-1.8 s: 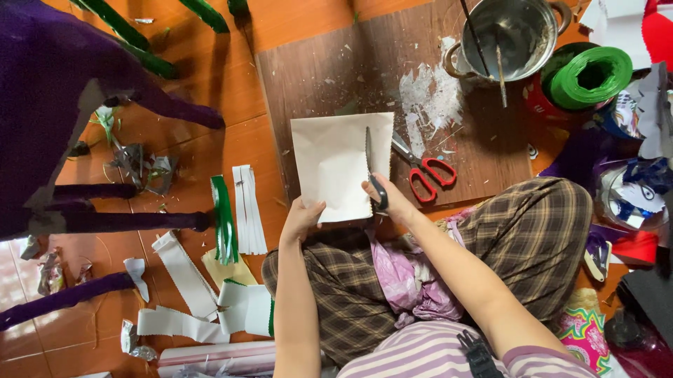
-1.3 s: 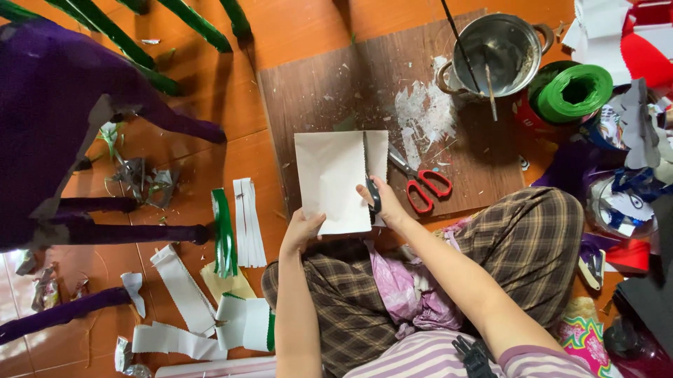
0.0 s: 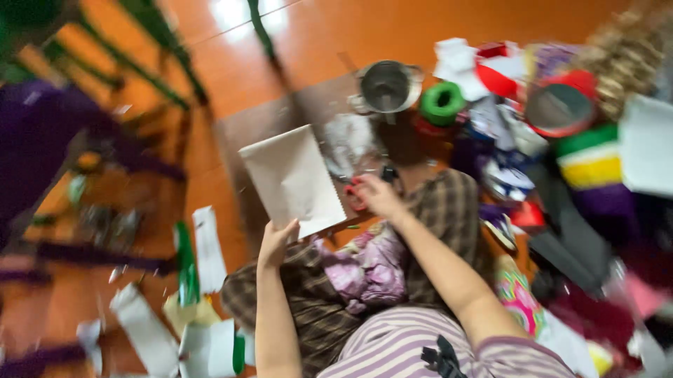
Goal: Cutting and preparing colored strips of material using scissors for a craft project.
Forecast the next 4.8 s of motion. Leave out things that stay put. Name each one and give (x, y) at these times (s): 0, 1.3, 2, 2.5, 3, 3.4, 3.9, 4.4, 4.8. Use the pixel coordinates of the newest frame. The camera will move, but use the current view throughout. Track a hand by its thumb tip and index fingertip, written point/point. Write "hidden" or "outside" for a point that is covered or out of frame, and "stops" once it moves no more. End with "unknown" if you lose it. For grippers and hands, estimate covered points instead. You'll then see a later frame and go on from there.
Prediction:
red-handled scissors: (355, 190) (355, 190) (353, 180) (355, 178) (337, 225) (346, 220) (341, 239) (348, 284) (340, 292)
large white paper sheet: (292, 181) outside stops
stack of white-backed yellow strips: hidden (316, 189) (282, 279) (263, 335) outside outside outside (267, 347) (270, 346)
left hand: (301, 223)/(295, 218) (263, 250)/(262, 243) (248, 259)/(244, 245) (235, 308)/(232, 298) outside/(113, 371) outside (186, 371)/(204, 337) (264, 308)/(266, 291) (291, 313)/(294, 307)
right hand: (357, 192)/(354, 180) (320, 211)/(327, 197) (366, 186)/(364, 169) (362, 190)/(360, 174) (339, 234)/(328, 225) (346, 228)/(338, 221) (341, 245)/(335, 244) (339, 299)/(323, 280) (344, 309)/(322, 282)

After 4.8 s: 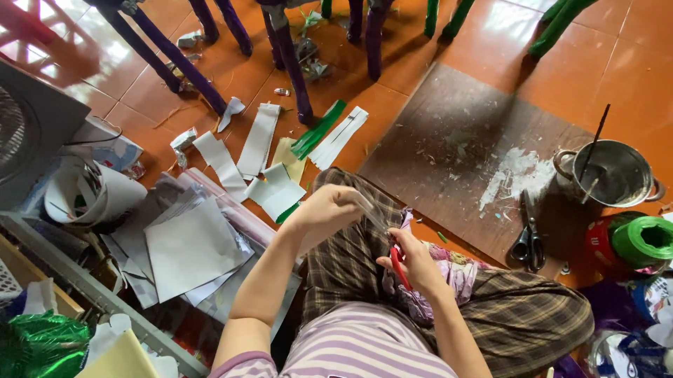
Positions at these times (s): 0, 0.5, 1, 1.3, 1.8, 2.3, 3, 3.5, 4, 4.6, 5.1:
red-handled scissors: (392, 250) (385, 251) (327, 253) (321, 255) (401, 244) (526, 223) (524, 234) stops
stack of white-backed yellow strips: (331, 218) (321, 227) (264, 261) (249, 259) (111, 94) (363, 217) (392, 230) (392, 230) (395, 226) (417, 228) (411, 228)
left hand: (363, 217)/(370, 216) (352, 230)/(359, 230) (286, 247)/(295, 243) (274, 252)/(286, 244) (68, 26)/outside (375, 168)/(382, 164) (405, 195)/(411, 190) (409, 195)/(411, 188) (409, 191)/(418, 189) (417, 193)/(426, 192) (355, 134)/(355, 125)
right hand: (378, 263)/(386, 232) (373, 264)/(379, 237) (326, 266)/(328, 255) (317, 266)/(326, 258) (387, 233)/(385, 226) (519, 233)/(531, 219) (415, 316)/(393, 305) unknown

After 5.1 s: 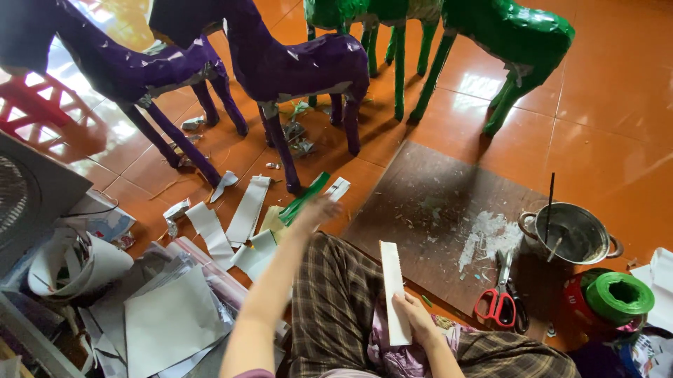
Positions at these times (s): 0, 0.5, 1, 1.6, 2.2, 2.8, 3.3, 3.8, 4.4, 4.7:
left hand: (336, 204)/(336, 196) (189, 156)/(170, 153) (134, 131)/(93, 108) (136, 124)/(99, 87) (151, 99)/(106, 59) (150, 101)/(107, 62) (165, 128)/(146, 85) (142, 109)/(110, 54) (338, 228)/(335, 225) (336, 227)/(335, 232)

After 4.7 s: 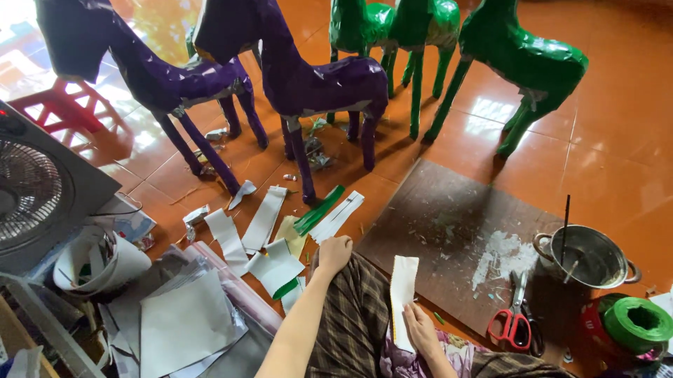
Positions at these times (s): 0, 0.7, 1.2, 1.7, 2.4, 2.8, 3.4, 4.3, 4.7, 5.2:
stack of white-backed yellow strips: (403, 301) (410, 300) (413, 303) (413, 304) (414, 309) (415, 313) (442, 256) (425, 280) (415, 306) (414, 306)
left hand: (350, 240)/(349, 245) (398, 288)/(393, 288) (399, 296)/(399, 294) (395, 302)/(396, 300) (399, 305)/(396, 305) (401, 316)/(398, 314) (402, 318)/(397, 316) outside/(428, 374) outside outside
right hand: (405, 307)/(408, 302) (413, 306)/(409, 305) (412, 308)/(406, 314) (411, 309)/(407, 313) (410, 312)/(406, 316) (409, 316)/(406, 318) (451, 262)/(442, 261) (433, 287)/(426, 283) (420, 310)/(412, 312) (418, 310)/(412, 311)

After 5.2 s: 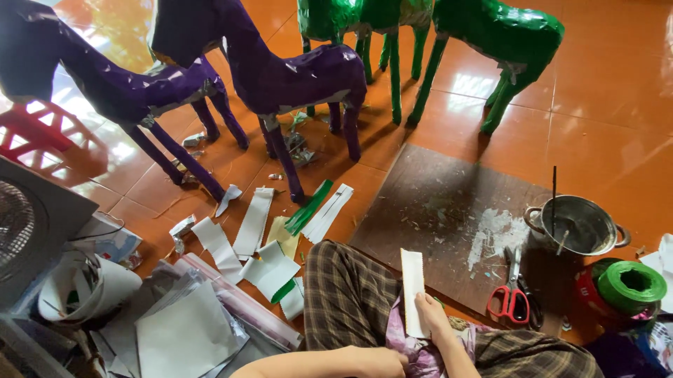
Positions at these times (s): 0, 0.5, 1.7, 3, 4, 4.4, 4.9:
stack of white-backed yellow strips: (414, 292) (417, 287) (385, 265) (384, 279) (383, 278) (392, 275) (398, 281)
white paper strip: hidden hidden hidden (417, 294) (448, 267) stops
left hand: outside (392, 365)/(389, 365) (402, 271)/(394, 271) (393, 280)/(383, 276) (380, 267)/(377, 271) (384, 263)/(387, 272) (397, 273)/(396, 277)
right hand: (419, 296)/(414, 296) (422, 291)/(416, 288) (410, 290)/(405, 289) (425, 283)/(424, 293) (449, 262)/(460, 253) (387, 287)/(393, 274) (398, 286)/(403, 290)

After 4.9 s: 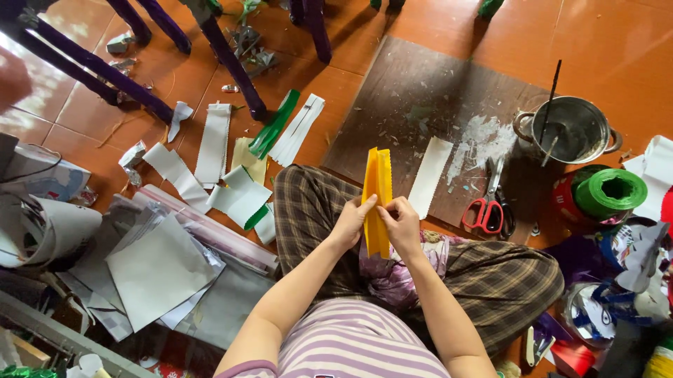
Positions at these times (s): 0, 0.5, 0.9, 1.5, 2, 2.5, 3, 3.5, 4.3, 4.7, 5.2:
stack of white-backed yellow strips: (377, 203) (376, 200) (378, 200) (381, 205) (379, 203) (354, 192) (375, 177) (375, 178) (382, 187) (430, 177) (420, 190)
yellow paper strip: hidden hidden hidden hidden hidden hidden hidden hidden (364, 161) (373, 189) (373, 194)
left hand: (376, 194)/(376, 197) (372, 191)/(373, 193) (377, 192)/(377, 192) (384, 197)/(379, 195) (374, 194)/(371, 192) (353, 185)/(349, 186) (369, 172)/(369, 173) (375, 175)/(375, 174) (374, 180)/(371, 178) (370, 181)/(375, 185) (374, 192)/(373, 183)
right hand: (377, 208)/(382, 212) (381, 203)/(388, 199) (376, 209)/(378, 207) (376, 209)/(386, 215) (377, 207)/(384, 211) (414, 186)/(416, 193) (389, 179)/(400, 186) (376, 177)/(375, 179) (389, 185)/(396, 177) (436, 175)/(439, 172) (411, 199)/(437, 188)

